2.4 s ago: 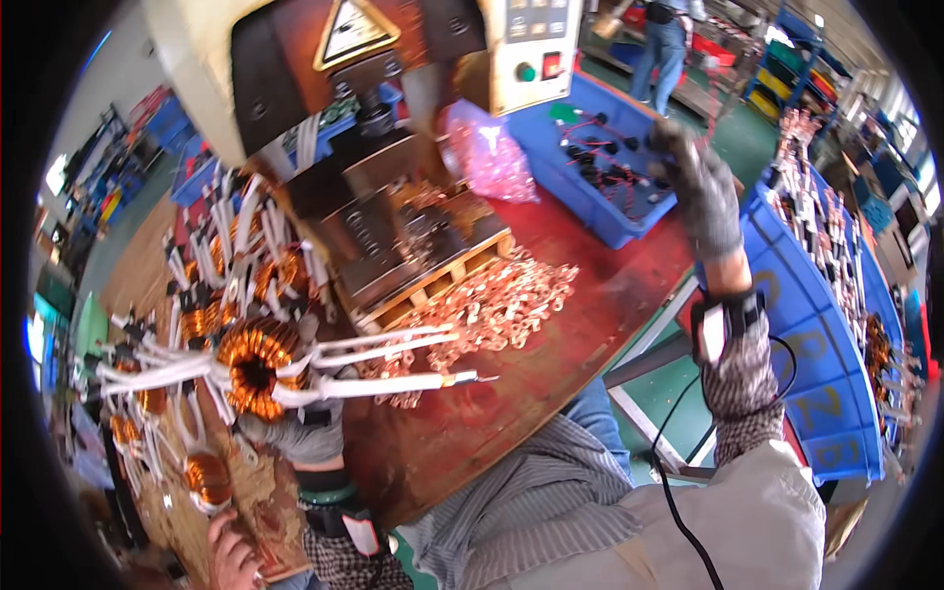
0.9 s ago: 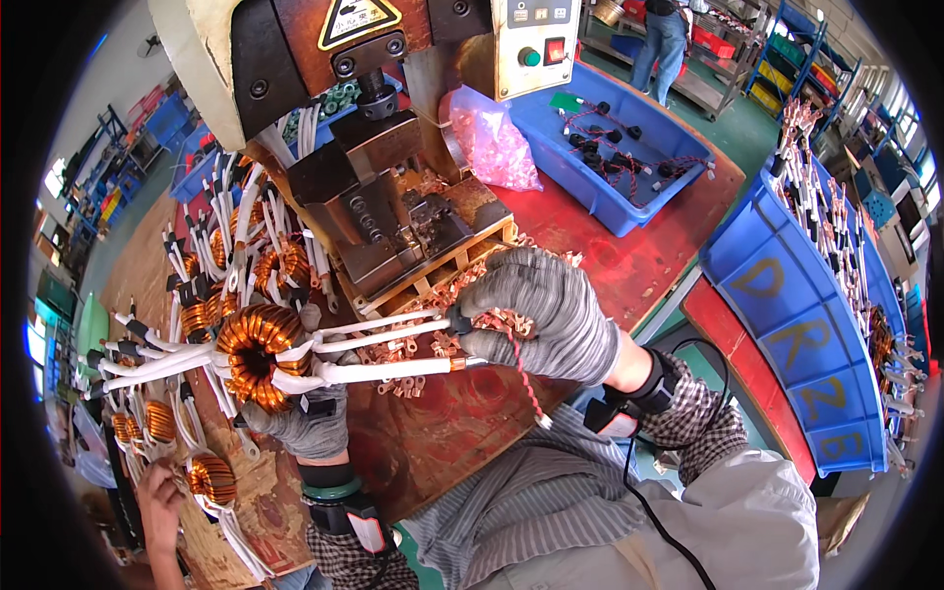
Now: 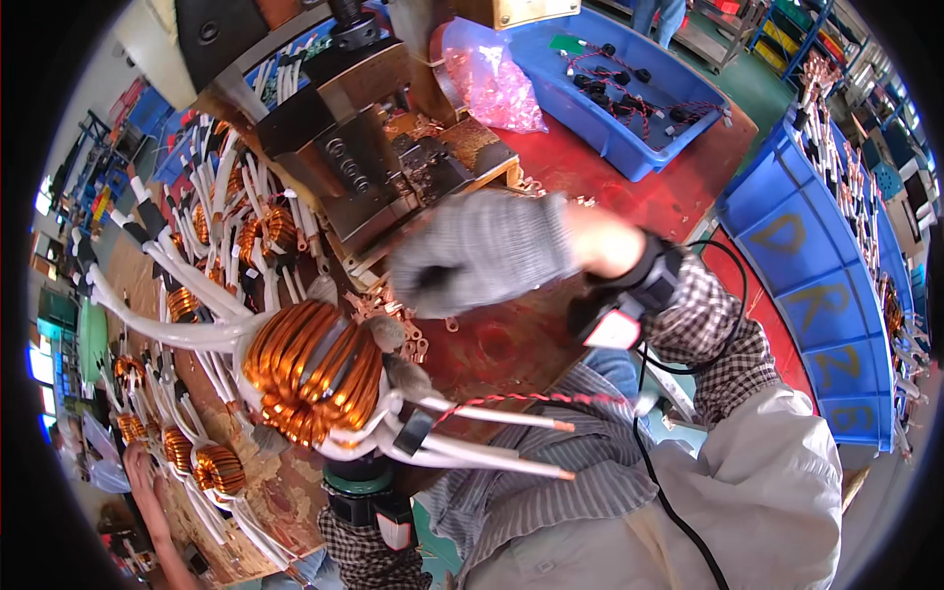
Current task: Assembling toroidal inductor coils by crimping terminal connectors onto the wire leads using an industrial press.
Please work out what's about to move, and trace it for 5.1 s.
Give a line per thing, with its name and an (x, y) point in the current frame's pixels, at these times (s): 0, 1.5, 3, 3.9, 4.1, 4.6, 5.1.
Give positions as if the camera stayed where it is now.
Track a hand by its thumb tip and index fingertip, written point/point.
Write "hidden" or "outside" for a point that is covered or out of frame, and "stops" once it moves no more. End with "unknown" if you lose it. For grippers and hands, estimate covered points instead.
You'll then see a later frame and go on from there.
copper toroidal coil with white leads: hidden (224, 348) (244, 319) (239, 312) (242, 312) (242, 319) (221, 360)
black ring with twisted red wire: hidden (297, 340) (310, 291) (296, 286) (295, 285) (302, 292) (279, 360)
copper ring terminal: hidden hidden (414, 187) (388, 180) (367, 196) (392, 210) (452, 369)
right hand: (439, 317)/(414, 298) (454, 311)/(460, 293) (424, 178)/(415, 171) (404, 167)/(399, 162) (417, 139)/(419, 140) (474, 91)/(468, 99) (437, 280)/(431, 291)

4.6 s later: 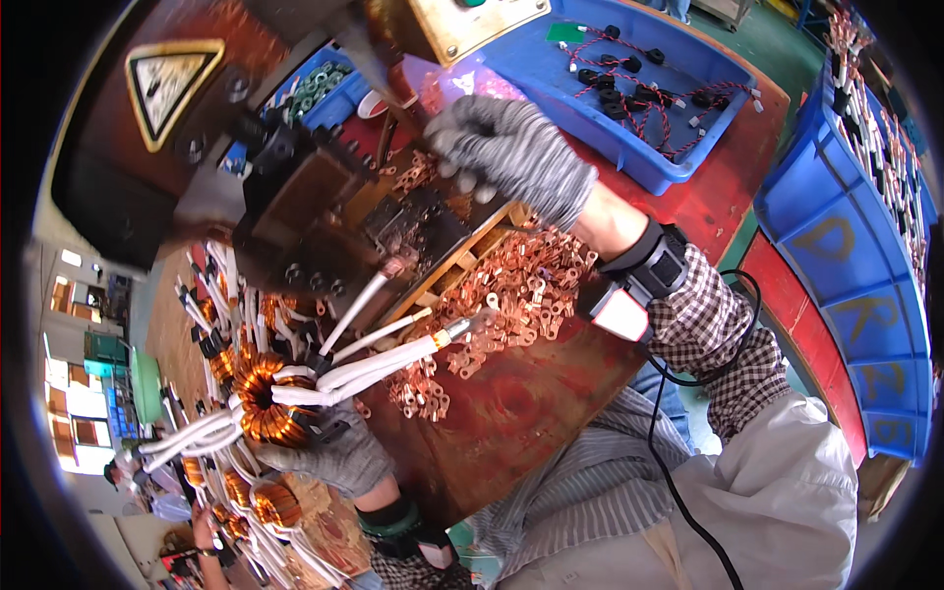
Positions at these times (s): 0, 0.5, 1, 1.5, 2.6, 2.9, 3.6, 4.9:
copper toroidal coil with white leads: (270, 398) (253, 449) (250, 455) (254, 433) (263, 396) (255, 393) (252, 397) (278, 436)
black ring with twisted red wire: (320, 364) (310, 427) (302, 435) (302, 421) (315, 377) (297, 376) (291, 383) (358, 434)
copper ring terminal: (394, 267) (474, 419) (458, 472) (435, 424) (436, 335) (379, 309) (366, 320) hidden
copper ring terminal: hidden hidden hidden (405, 325) (396, 268) (376, 259) (371, 257) hidden
left hand: (258, 452)/(259, 379) (262, 492)/(254, 401) (263, 495)/(257, 389) (253, 495)/(250, 389) (242, 457)/(254, 363) (240, 452)/(258, 361) (234, 460)/(257, 366) (254, 497)/(267, 413)
right hand: (441, 137)/(438, 146) (423, 379)/(427, 376) (457, 362)/(450, 347) (432, 321)/(430, 318) (405, 256)/(390, 243) (392, 241)/(381, 233) (390, 240)/(389, 235) (426, 490)/(408, 447)

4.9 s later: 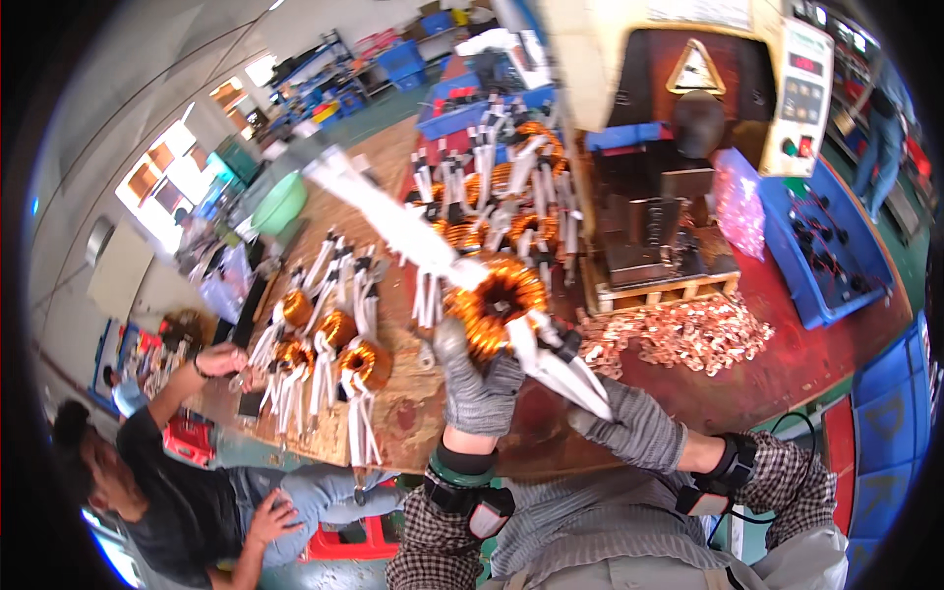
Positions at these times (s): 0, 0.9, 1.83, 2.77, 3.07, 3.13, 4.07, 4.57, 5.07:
copper toroidal coil with white leads: (497, 305) (484, 152) stops
copper toroidal coil with white leads: (364, 364) (370, 365) (468, 349) (515, 299) (453, 300) (461, 301) (482, 290) (472, 294) (485, 294)
black ring with twisted red wire: hidden hidden hidden hidden hidden hidden (783, 279) (679, 327) (681, 325)
left hand: (437, 329)/(483, 288) (378, 411)/(348, 365) (490, 481)/(462, 416) (486, 286)/(442, 300) (437, 328)/(510, 297) (419, 345)/(499, 288) (451, 330)/(493, 271) (431, 331)/(480, 273) (445, 329)/(491, 271)
right hand: (576, 421)/(573, 387) (527, 256)/(518, 259) (537, 423)/(520, 376) (716, 335)/(706, 334) (805, 265)/(800, 248) (800, 266)/(793, 248) (801, 292)/(782, 246) (677, 351)/(681, 322) (679, 350)/(681, 314)

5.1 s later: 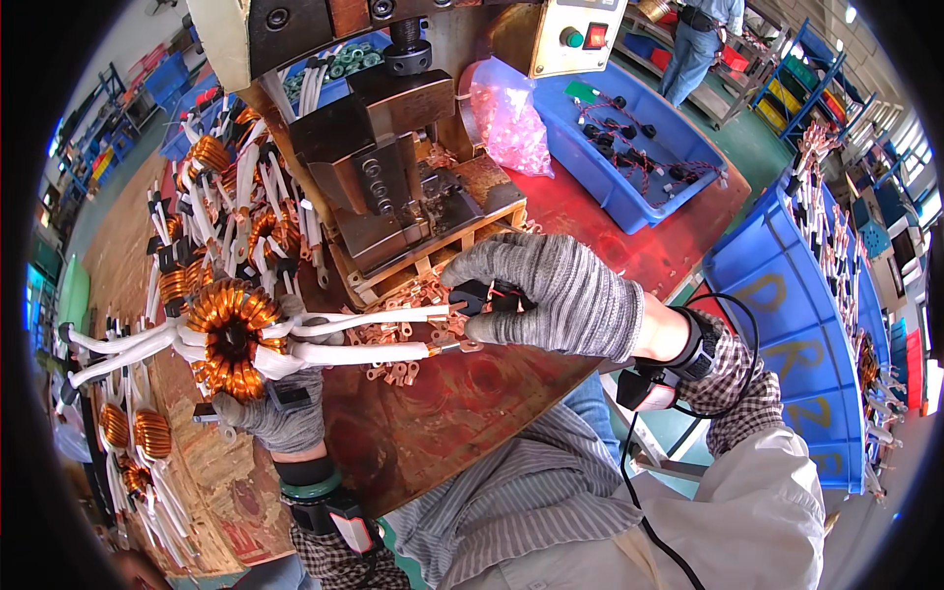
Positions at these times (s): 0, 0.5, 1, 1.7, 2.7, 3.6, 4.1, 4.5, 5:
copper toroidal coil with white leads: (233, 341) (240, 338) (250, 330) (288, 344) (230, 339) (198, 337) (211, 332) (214, 329) (237, 321)
black ring with twisted red wire: (469, 298) (464, 303) (472, 319) (365, 357) (287, 343) (247, 327) (267, 325) (270, 323) (301, 311)
copper ring terminal: hidden hidden hidden hidden hidden hidden (424, 266) (427, 254) (427, 219)
left hand: (207, 409)/(233, 306) (214, 412)/(246, 300) (210, 404)/(258, 299) (229, 409)/(271, 311) (189, 421)/(223, 310) (173, 404)/(198, 317) (182, 410)/(210, 305) (185, 401)/(219, 304) (217, 393)/(244, 301)
right hand: (477, 331)/(464, 283) (475, 328)/(458, 281) (492, 342)/(479, 306) (392, 359)/(376, 307) (473, 334)/(471, 303) (455, 301)/(454, 292) (447, 266)/(419, 257) (451, 255)/(426, 248) (440, 217)/(425, 211)

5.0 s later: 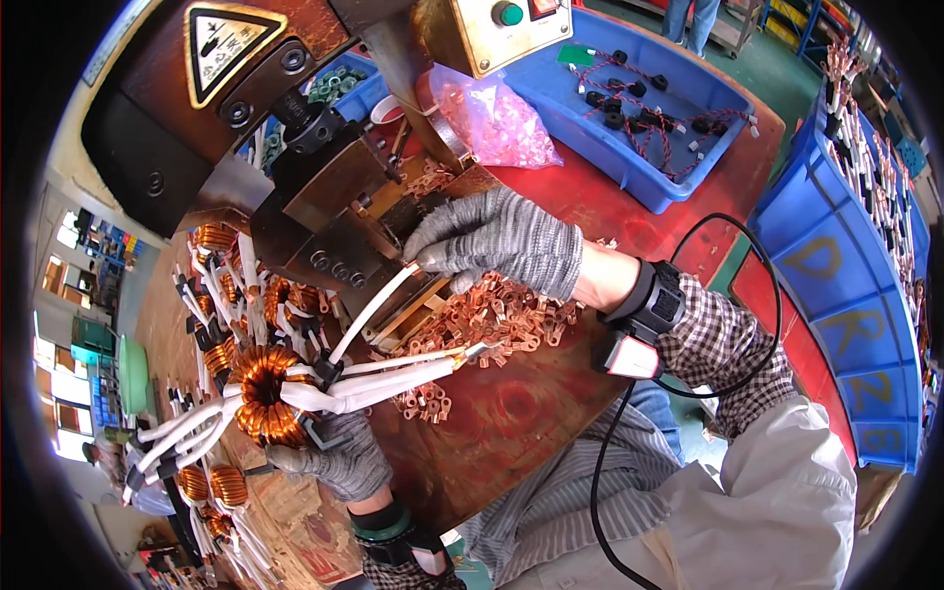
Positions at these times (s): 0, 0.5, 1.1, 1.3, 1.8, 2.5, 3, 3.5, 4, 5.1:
copper toroidal coil with white leads: (271, 394) (271, 387) (271, 390) (273, 390) (272, 389) (267, 424) (241, 433) (253, 423) (250, 426) (248, 391)
black ring with twisted red wire: (327, 370) (316, 367) (312, 369) (314, 369) (315, 368) (304, 421) (287, 427) (301, 419) (300, 423) (297, 378)
copper ring terminal: (416, 265) (394, 256) (387, 252) (369, 264) (367, 265) (431, 422) (406, 428) (435, 414) (430, 415) (415, 343)
copper ring terminal: hidden hidden hidden hidden hidden hidden hidden (427, 319) (416, 328) (405, 269)
left hand: (266, 462)/(276, 371) (262, 439)/(271, 371) (267, 432)/(271, 375) (267, 433)/(266, 376) (271, 432)/(271, 377) (252, 461)/(281, 377) (235, 424)/(251, 393) (246, 489)/(243, 387) (243, 476)/(253, 385) (232, 461)/(246, 362)
right hand: (427, 262)/(414, 256) (404, 244)/(399, 236) (402, 241)/(401, 235) (404, 234)/(406, 232) (437, 161)/(441, 168) (433, 358)/(456, 375) (491, 357)/(476, 344) (450, 305)/(440, 308) (437, 318)/(417, 319) (412, 253)/(404, 243)

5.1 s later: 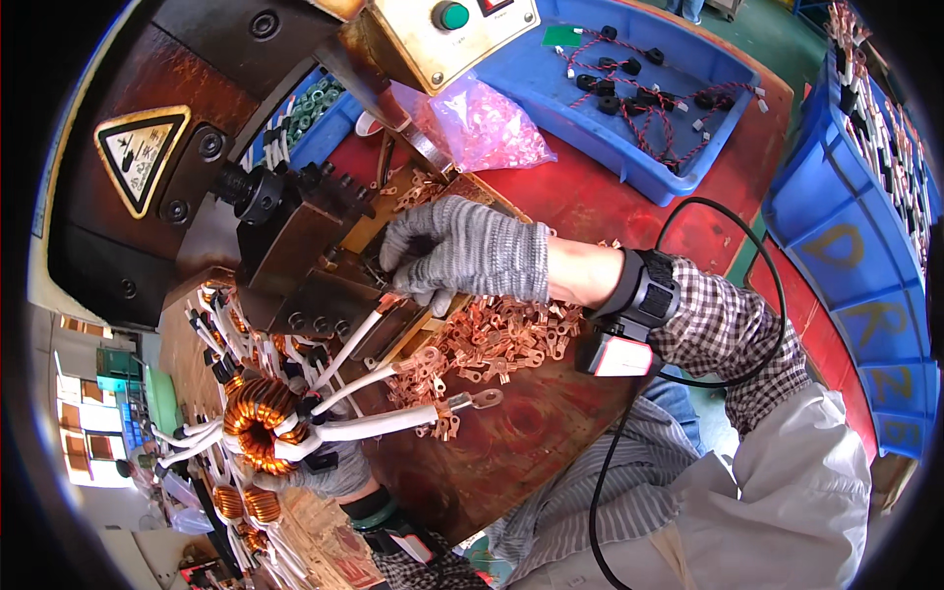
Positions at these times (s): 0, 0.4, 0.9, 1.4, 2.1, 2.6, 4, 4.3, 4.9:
copper toroidal coil with white leads: (264, 423) (266, 418) (264, 422) (264, 421) (281, 498) (272, 415) (210, 338) stops
copper toroidal coil with white leads: (261, 503) (261, 503) (261, 503) (261, 503) (261, 503) (261, 503) (255, 500) (256, 501) (291, 447)
black ring with twisted red wire: (308, 406) (302, 401) (301, 405) (302, 404) (349, 492) hidden hidden hidden hidden
copper ring terminal: (419, 358) (395, 338) (390, 345) (392, 345) (511, 504) hidden hidden hidden hidden
copper ring terminal: (389, 301) (376, 287) (373, 289) (361, 301) hidden hidden hidden hidden hidden
left hand: (258, 489)/(259, 397) (254, 489)/(261, 393) (251, 485)/(256, 402) (252, 479)/(259, 400) (253, 507)/(260, 497) (274, 508)/(283, 448) (331, 518)/(302, 501) (374, 570)/(328, 505) (306, 458)/(266, 425)
right hand: (394, 285)/(387, 273) (380, 268)/(380, 263) (382, 268)/(382, 259) (406, 193)/(416, 189) (490, 452)/(499, 451) (373, 524)/(382, 499) (304, 565)/(291, 519) (335, 538)/(313, 483) (427, 451)/(427, 409)

